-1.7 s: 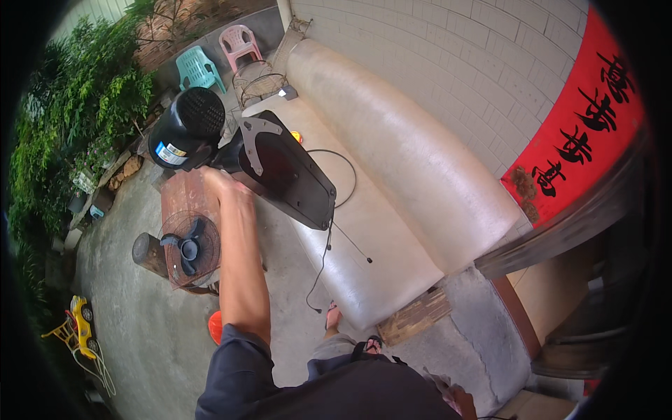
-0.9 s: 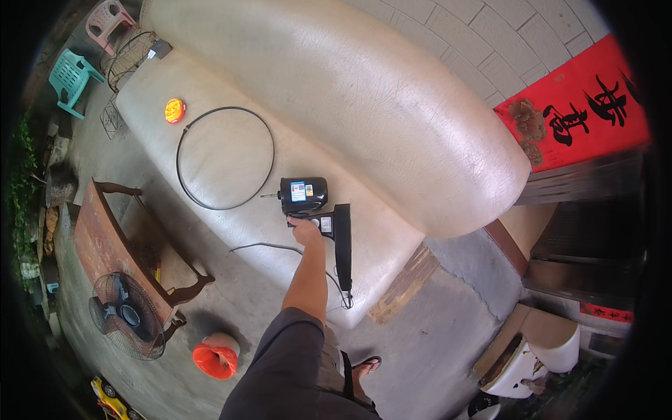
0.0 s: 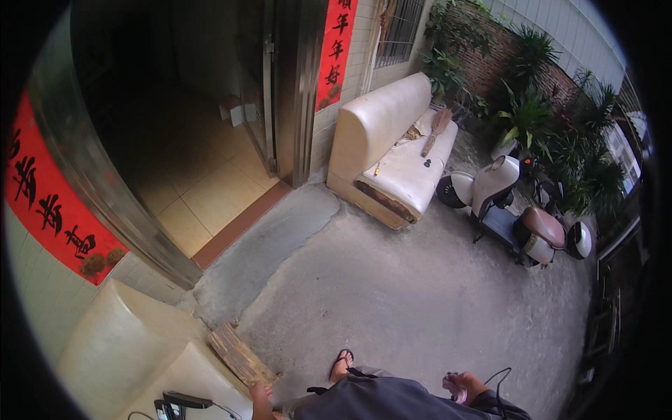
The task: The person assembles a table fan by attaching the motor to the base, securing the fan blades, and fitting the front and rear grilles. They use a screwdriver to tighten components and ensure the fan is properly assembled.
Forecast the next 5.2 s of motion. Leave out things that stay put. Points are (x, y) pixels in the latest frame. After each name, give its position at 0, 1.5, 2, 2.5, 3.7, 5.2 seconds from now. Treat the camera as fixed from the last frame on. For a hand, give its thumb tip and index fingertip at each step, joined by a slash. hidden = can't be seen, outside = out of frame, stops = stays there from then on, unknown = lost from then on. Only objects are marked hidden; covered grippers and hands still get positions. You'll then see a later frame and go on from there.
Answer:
grey and pink cloth: (455, 388) (433, 237) (453, 247) (442, 304) (414, 199) (276, 285)
yellow-handled screwdriver: (377, 169) (377, 169) (377, 169) (377, 169) (379, 174) (418, 376)
black lobed lock nut: (426, 165) (426, 165) (427, 165) (424, 166) hidden (409, 353)
left hand: (255, 379)/(263, 383) (443, 181)/(438, 188) (431, 170)/(423, 166) (427, 168)/(424, 166) (381, 183)/(378, 186) (406, 367)/(400, 363)
right hand: (452, 375)/(449, 381) (452, 188)/(449, 195) (466, 210)/(465, 213) (455, 258)/(451, 263) (403, 179)/(406, 181) (267, 293)/(272, 294)

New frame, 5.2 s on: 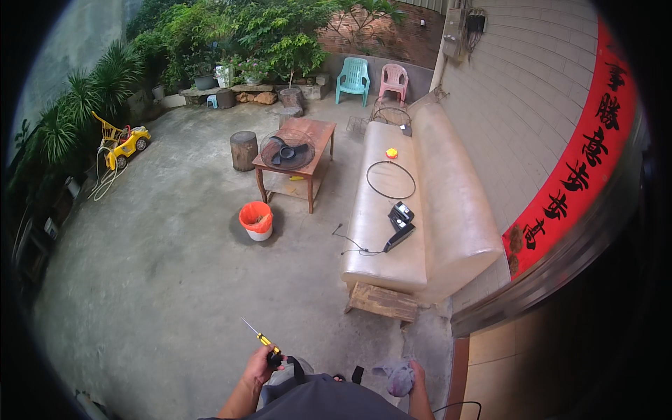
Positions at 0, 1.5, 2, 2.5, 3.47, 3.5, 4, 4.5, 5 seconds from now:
grey and pink cloth: (397, 377) (428, 222) (412, 199) stops
yellow-handled screwdriver: (260, 336) (341, 169) (356, 145) (332, 115) (318, 129) (317, 130) (316, 132) (321, 132) (321, 132)
black lobed lock nut: (274, 359) (339, 169) (334, 139) (331, 118) (324, 135) (323, 135) (315, 138) stops
left hand: (271, 346)/(277, 349) (341, 180)/(338, 187) (360, 149)/(358, 155) (326, 123)/(335, 126) (321, 139)/(322, 140) (320, 140)/(321, 141) (317, 139)/(312, 143) (314, 157)/(317, 157) (318, 152)/(316, 157)
right hand: (412, 361)/(406, 363) (422, 172)/(428, 173) (359, 148)/(355, 153) (331, 123)/(331, 125) (321, 134)/(324, 135) (320, 135)/(323, 136) (318, 136)/(317, 134) (300, 135)/(301, 138) (297, 132)/(299, 137)

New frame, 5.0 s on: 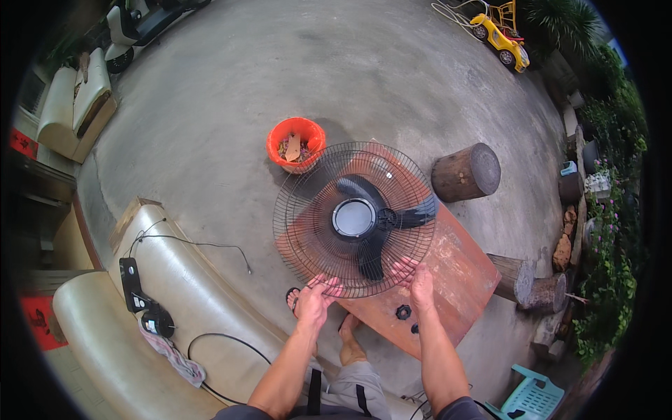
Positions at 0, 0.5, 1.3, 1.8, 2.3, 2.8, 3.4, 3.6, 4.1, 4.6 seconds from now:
front wire grille with solid hub: (354, 217) (278, 208) (411, 216) (361, 230) (343, 217) (234, 230) (369, 206) (368, 219) (341, 214) (341, 214)
rear wire grille with open hub: (356, 222) (356, 222) (356, 222) (356, 222) (343, 222) (361, 217) (514, 250) (512, 243) (473, 178) (281, 215)
black three-blade fan propeller: (384, 219) (386, 219) (414, 230) (387, 255) (355, 252) (252, 255) (368, 228) (364, 238) (369, 249) (369, 249)
left hand: (326, 285)/(324, 276) (271, 292)/(269, 280) (373, 285)/(373, 274) (371, 291)/(372, 275) (342, 300)/(338, 271) (239, 331)/(230, 298) (349, 280)/(347, 253) (344, 283)/(346, 259) (320, 277)/(322, 275) (196, 362)/(209, 360)
right hand: (419, 259)/(405, 263) (369, 248)/(374, 251) (409, 270)/(406, 258) (389, 276)/(380, 269) (411, 253)/(407, 260) (412, 253)/(406, 254) (512, 307)/(508, 306) (504, 303)/(500, 299) (490, 253)/(482, 249) (354, 272)/(348, 273)

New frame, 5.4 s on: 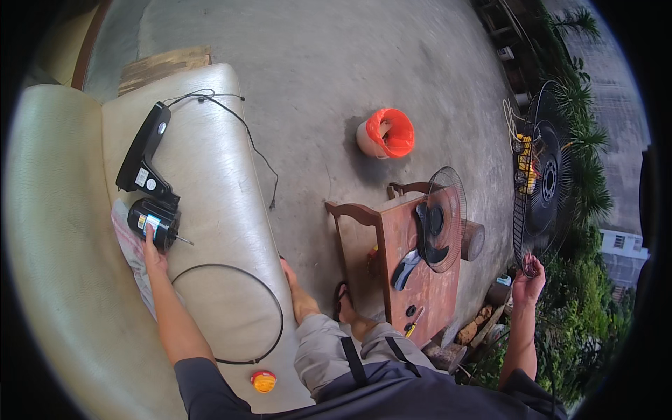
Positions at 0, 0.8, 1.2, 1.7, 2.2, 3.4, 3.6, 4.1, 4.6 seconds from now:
black fan motor with base: (150, 185) (148, 190) (158, 208) (156, 221) (154, 228) (155, 239) (160, 232) stops
rear wire grille with open hub: (544, 180) (514, 156) (387, 75) (200, 221) (197, 240) (207, 240) (204, 235) stops
left hand: (149, 225)/(151, 224) (155, 224)/(171, 214) (171, 246)/(186, 223) (164, 245)/(179, 224) (167, 256)/(183, 231) (169, 266)/(174, 245) (174, 261)/(176, 242) (172, 255)/(171, 239) (177, 260)/(179, 239)
right hand: (537, 261)/(534, 257) (524, 241)/(520, 236) (433, 178)/(427, 179) (299, 213)/(295, 217) (276, 224)/(275, 225) (273, 216)/(272, 217) (273, 217)/(273, 217) (277, 224)/(277, 225) (276, 226)/(276, 221)

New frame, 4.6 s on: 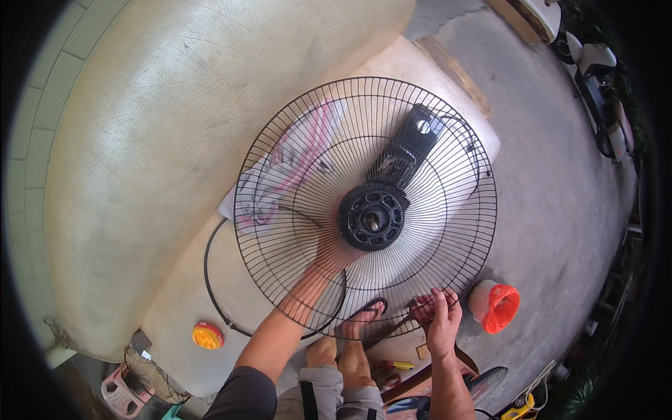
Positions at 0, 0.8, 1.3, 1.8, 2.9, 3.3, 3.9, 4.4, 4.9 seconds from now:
black fan motor with base: (393, 175) (388, 177) (390, 178) (391, 171) (437, 137) (440, 143) stops
rear wire grille with open hub: (373, 217) (372, 218) (373, 216) (376, 206) (421, 164) (424, 181) (421, 181) (416, 182) (421, 186)
left hand: (353, 212)/(372, 201) (358, 209)/(374, 200) (374, 224)/(365, 199) (377, 218)/(364, 190) (424, 205)/(411, 165) (432, 200)/(410, 162) (431, 193)/(418, 166) (394, 165)/(415, 158) (416, 174)/(425, 170)
right hand: (442, 294)/(437, 289) (485, 227)/(468, 229) (484, 231)/(465, 236) (487, 241)/(466, 244) (465, 272)/(450, 264) (435, 288)/(434, 279) (434, 299)/(403, 294) (461, 270)/(449, 267) (426, 290)/(416, 284)

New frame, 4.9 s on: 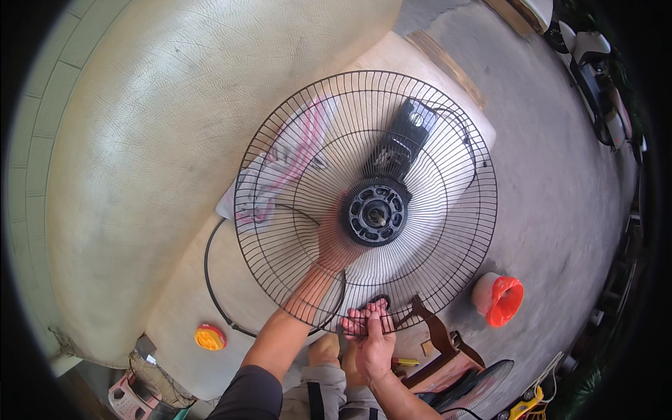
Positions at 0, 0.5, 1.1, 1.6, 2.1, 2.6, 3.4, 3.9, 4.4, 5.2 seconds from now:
black fan motor with base: (392, 168) (389, 170) (385, 177) (377, 178) (364, 178) (371, 183) (365, 172) (377, 190) (369, 182) (366, 185)
black lobed lock nut: hidden hidden hidden hidden hidden outside outside (471, 292) (364, 231) (363, 225)
rear wire grille with open hub: (375, 211) (370, 213) (367, 219) (354, 217) (337, 208) (342, 194) (332, 179) (357, 216) (351, 221) (351, 218)
left hand: (359, 205)/(374, 198) (358, 211)/(373, 199) (381, 236)/(362, 202) (377, 239)/(354, 205) (336, 228)/(343, 214) (352, 223)/(342, 198) (344, 210)/(329, 182) (373, 243)/(355, 205) (364, 239)/(348, 209) (326, 208)/(349, 201)
right hand: (377, 313)/(369, 307) (381, 315)/(377, 306) (369, 319)/(353, 319) (368, 318)/(359, 318) (395, 348)/(369, 343) outside outside (459, 313)/(475, 284) (368, 252)/(354, 216) (341, 241)/(383, 223)

